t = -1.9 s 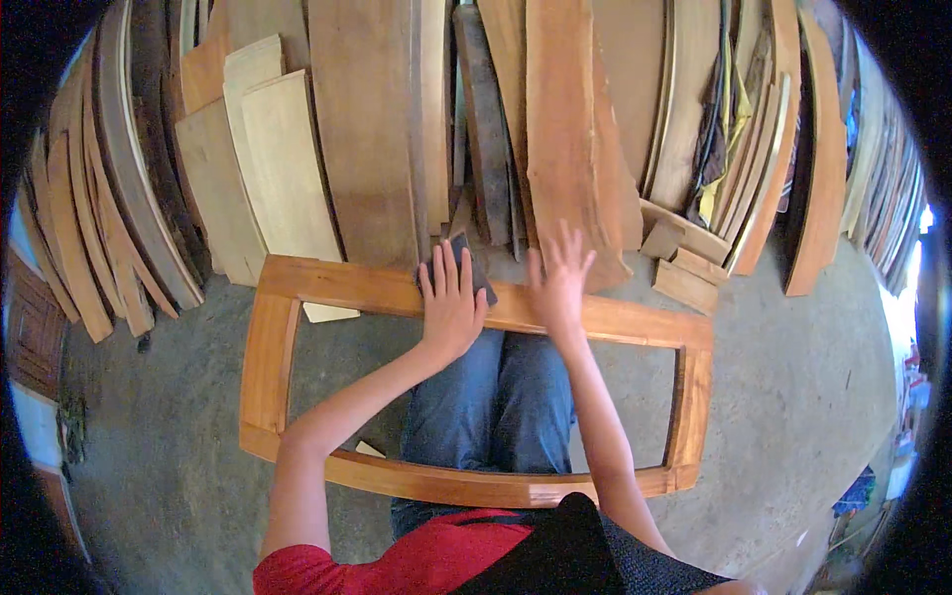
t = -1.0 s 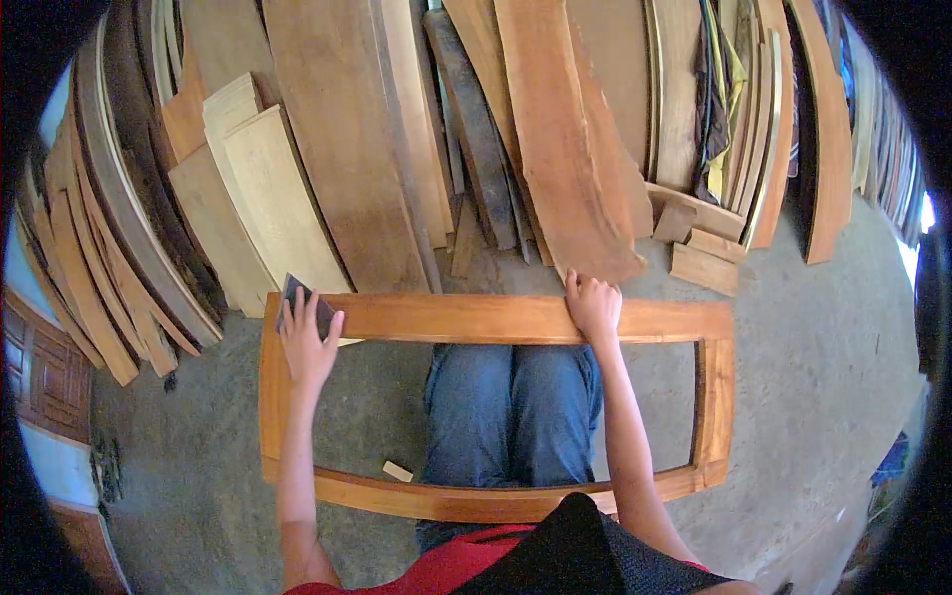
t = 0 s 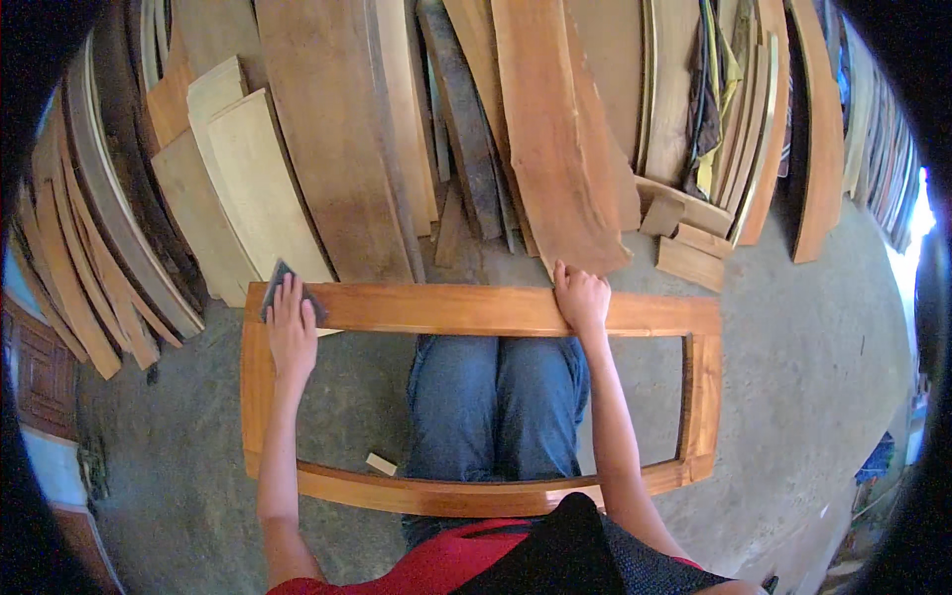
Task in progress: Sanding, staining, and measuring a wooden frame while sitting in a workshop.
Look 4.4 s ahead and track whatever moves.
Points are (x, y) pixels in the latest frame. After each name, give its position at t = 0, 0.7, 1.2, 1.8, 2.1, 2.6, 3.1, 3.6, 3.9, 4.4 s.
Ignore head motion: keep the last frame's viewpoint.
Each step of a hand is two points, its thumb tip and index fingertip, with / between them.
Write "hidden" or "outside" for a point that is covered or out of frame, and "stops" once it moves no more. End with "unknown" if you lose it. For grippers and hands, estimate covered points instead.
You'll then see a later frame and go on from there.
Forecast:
dark folded sandpaper: (290, 295) (462, 278) (256, 305) (446, 277) (329, 295) (392, 285) (331, 289) (310, 294) (455, 290) (270, 297)
left hand: (307, 303)/(296, 277) (488, 305)/(491, 271) (267, 308)/(261, 285) (472, 305)/(472, 270) (349, 316)/(346, 286) (421, 307)/(417, 274) (353, 306)/(346, 279) (330, 306)/(316, 279) (487, 320)/(486, 285) (285, 302)/(277, 279)

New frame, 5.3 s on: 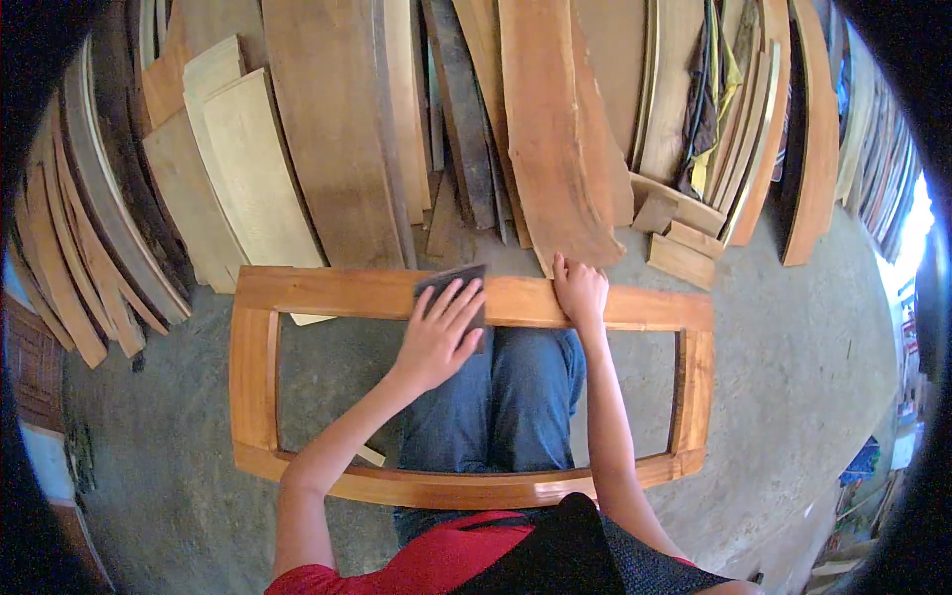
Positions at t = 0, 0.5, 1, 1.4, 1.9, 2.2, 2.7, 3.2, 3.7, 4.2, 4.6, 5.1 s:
rectangular wooden frame: (474, 388) (478, 389) (472, 390) (476, 388) (478, 394) (473, 391) (475, 393) (473, 387) (472, 386) (494, 394) (510, 401) (527, 402)
dark folded sandpaper: (451, 296) (335, 282) (514, 288) (298, 282) (241, 323) (253, 417) (370, 462) (546, 443) (505, 359) (714, 292) (677, 499) (675, 508)
wooden-handled paintbrush: hidden hidden hidden hidden hidden hidden hidden hidden hidden (602, 503) (602, 503) (620, 498)
left hand: (477, 332)/(480, 294) (358, 297)/(349, 268) (539, 328)/(544, 292) (320, 299)/(311, 271) (272, 335)/(245, 305) (284, 421)/(251, 399) (410, 498)/(392, 454) (571, 495)/(583, 459) (510, 428)/(528, 395) (501, 474)/(511, 448) (527, 508)/(544, 483) (543, 505)/(557, 484)
right hand: (559, 256)/(566, 276) (559, 255)/(566, 274) (559, 255)/(566, 274) (558, 255)/(565, 275) (556, 257)/(565, 272) (564, 256)/(569, 271) (570, 256)/(571, 261) (620, 426)/(631, 385) (542, 421)/(528, 393) (703, 334)/(715, 320) (686, 504)/(682, 507) (582, 491)/(597, 481)

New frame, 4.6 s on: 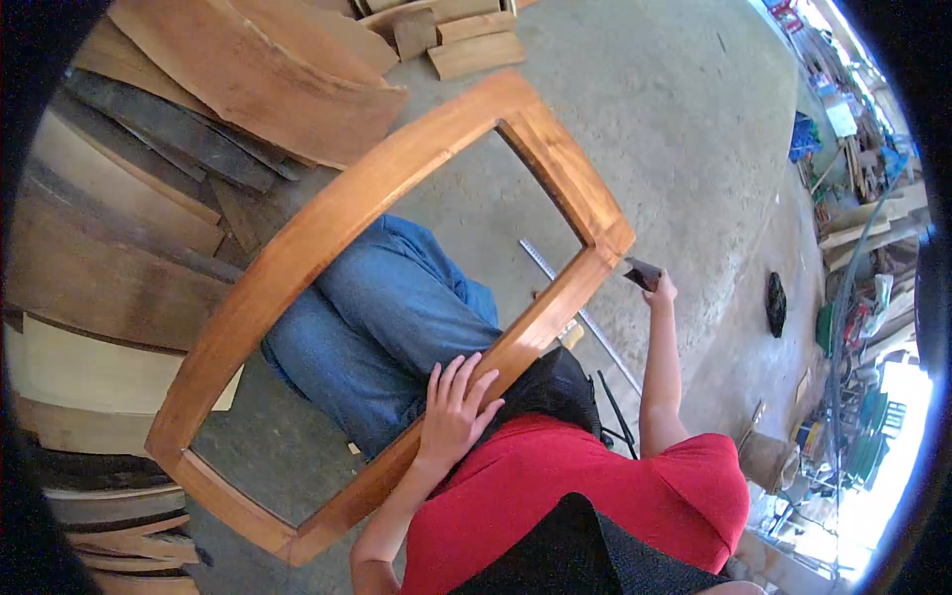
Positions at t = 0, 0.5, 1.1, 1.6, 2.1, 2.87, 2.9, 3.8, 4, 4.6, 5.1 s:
rectangular wooden frame: (399, 324) (413, 312) (365, 341) (368, 340) (357, 340) (349, 336) (350, 334) (368, 316) (366, 313) (361, 319) (361, 319)
wooden-handled paintbrush: (570, 335) (582, 319) (536, 299) (633, 260) (576, 177) (550, 122) (550, 124) (297, 137) (190, 292) (327, 169) (552, 92)
left hand: (498, 404)/(493, 372) (510, 391)/(504, 365) (502, 388)/(496, 366) (268, 546)/(277, 537) (265, 548)/(287, 534) (258, 546)/(283, 533) (256, 545)/(282, 533) (247, 524)/(262, 520) stops
right hand: (657, 263)/(656, 268) (554, 315)/(560, 296) (554, 288)/(554, 301) (656, 194)/(638, 203) (585, 146)/(605, 163) (548, 100)/(567, 117) (547, 101)/(567, 119) (391, 57)/(373, 96) (219, 238)/(235, 248) (385, 106)/(395, 119) (553, 72)/(553, 78)

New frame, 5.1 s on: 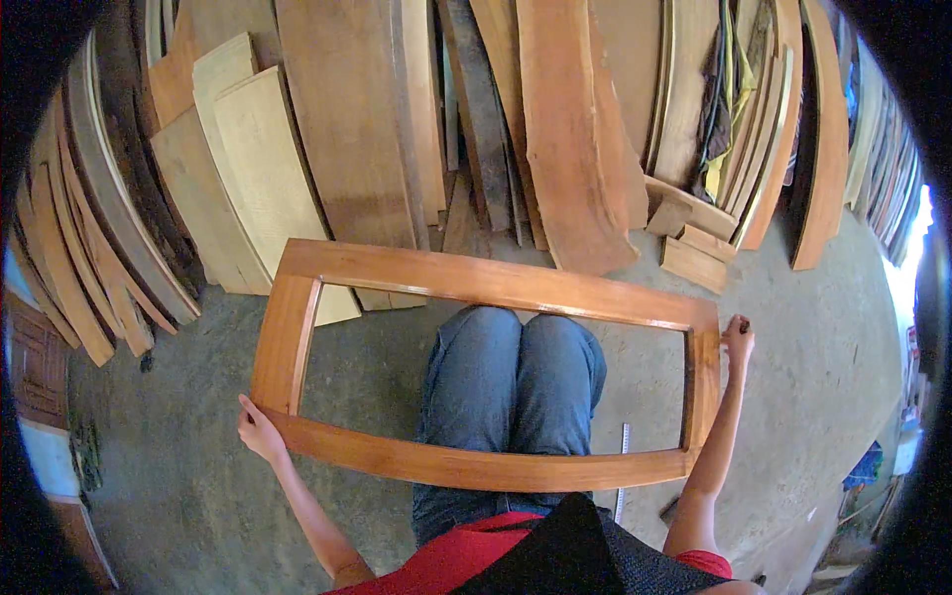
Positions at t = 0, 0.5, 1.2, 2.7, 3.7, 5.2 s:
wooden-handled paintbrush: (735, 330) (720, 341) (729, 351) (533, 279) (578, 279) (508, 265)
left hand: (243, 396)/(254, 405) (239, 398)/(257, 411) (228, 402)/(254, 416) (351, 370)/(343, 355) (482, 349)/(456, 300) (513, 263)/(511, 257)
right hand: (734, 315)/(730, 320) (721, 329)/(720, 336) (729, 339)/(733, 340) (545, 259)/(538, 276) (573, 291)/(579, 282) (645, 284)/(646, 287)

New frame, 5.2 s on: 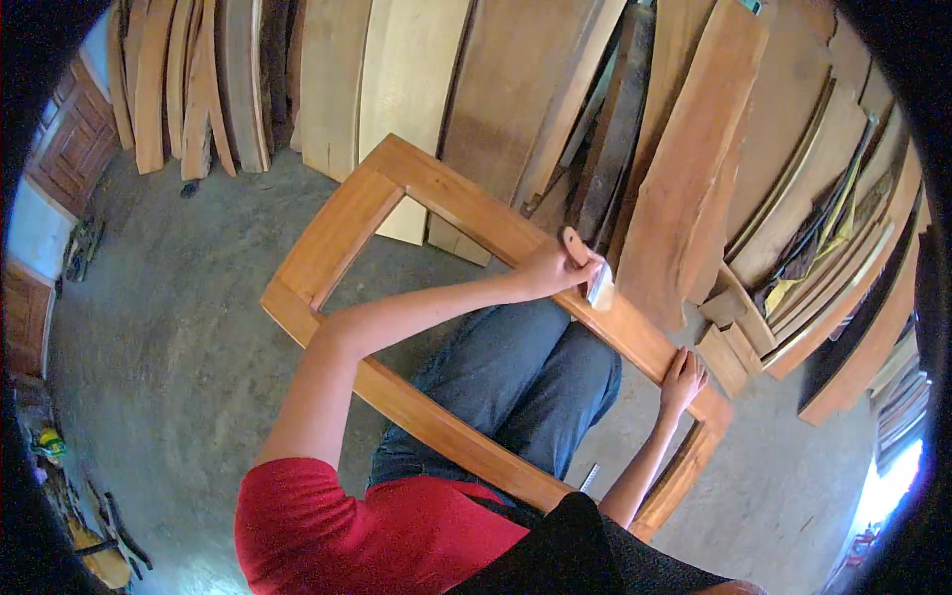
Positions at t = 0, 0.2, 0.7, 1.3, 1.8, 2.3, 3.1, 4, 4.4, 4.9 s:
rectangular wooden frame: (498, 354) (504, 353) (501, 349) (506, 352) (505, 354) (519, 371) stops
wooden-handled paintbrush: (591, 271) (532, 236) (362, 136) (533, 241) (366, 143) (589, 316) (715, 442) (674, 356) (725, 432) (706, 470)
left hand: (597, 271)/(595, 265) (540, 233)/(543, 227) (369, 123)/(374, 127) (538, 240)/(545, 230) (372, 140)/(368, 134) (576, 330)/(596, 302) (378, 324)/(373, 298) (450, 347)/(459, 330) (462, 346)/(471, 331) (482, 375)/(495, 361)
right hand: (683, 352)/(681, 355) (684, 353)/(683, 357) (683, 353)/(681, 356) (682, 353)/(681, 357) (680, 355)/(679, 356) (579, 358)/(608, 317) (725, 452)/(726, 448) (694, 374)/(683, 366) (736, 445)/(735, 438) (716, 483)/(710, 478)

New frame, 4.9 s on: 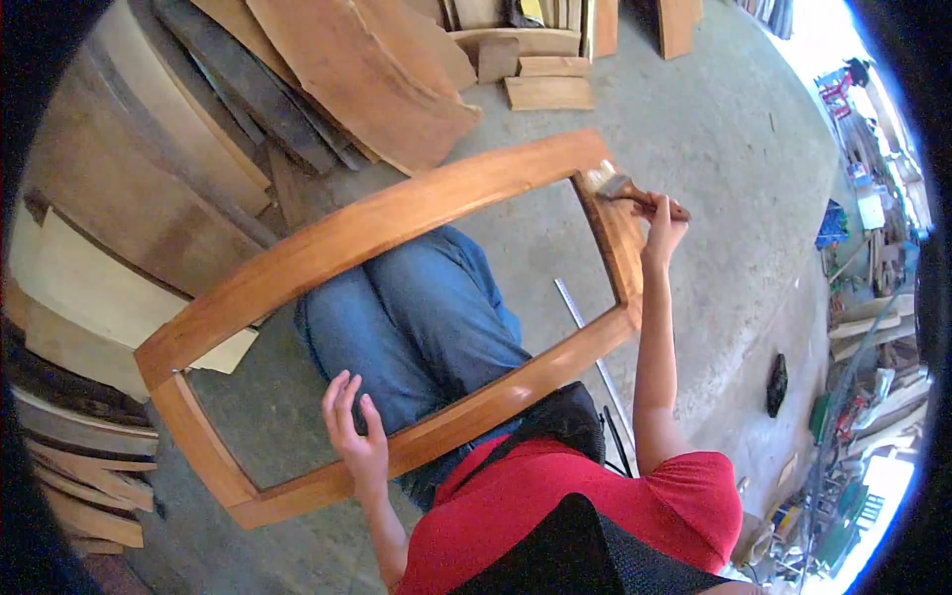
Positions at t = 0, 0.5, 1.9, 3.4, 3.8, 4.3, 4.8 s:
rectangular wooden frame: (405, 333) (405, 333) (405, 333) (396, 344) (379, 350) (352, 373) (345, 368)
wooden-handled paintbrush: (637, 195) (689, 288) (630, 143) (539, 403) (510, 424) (345, 518) (235, 541)
left hand: (364, 399)/(356, 378) (348, 385)/(343, 365) (355, 397)/(355, 381) (521, 428)/(513, 390) (513, 438)/(505, 408) (349, 495)/(330, 486) (229, 529)/(222, 525)
right hand: (659, 196)/(649, 197) (693, 266)/(705, 277) (661, 148)/(651, 148) (543, 419)/(547, 418) (494, 460)/(507, 437) (483, 472)/(444, 434) (471, 437)/(450, 414)

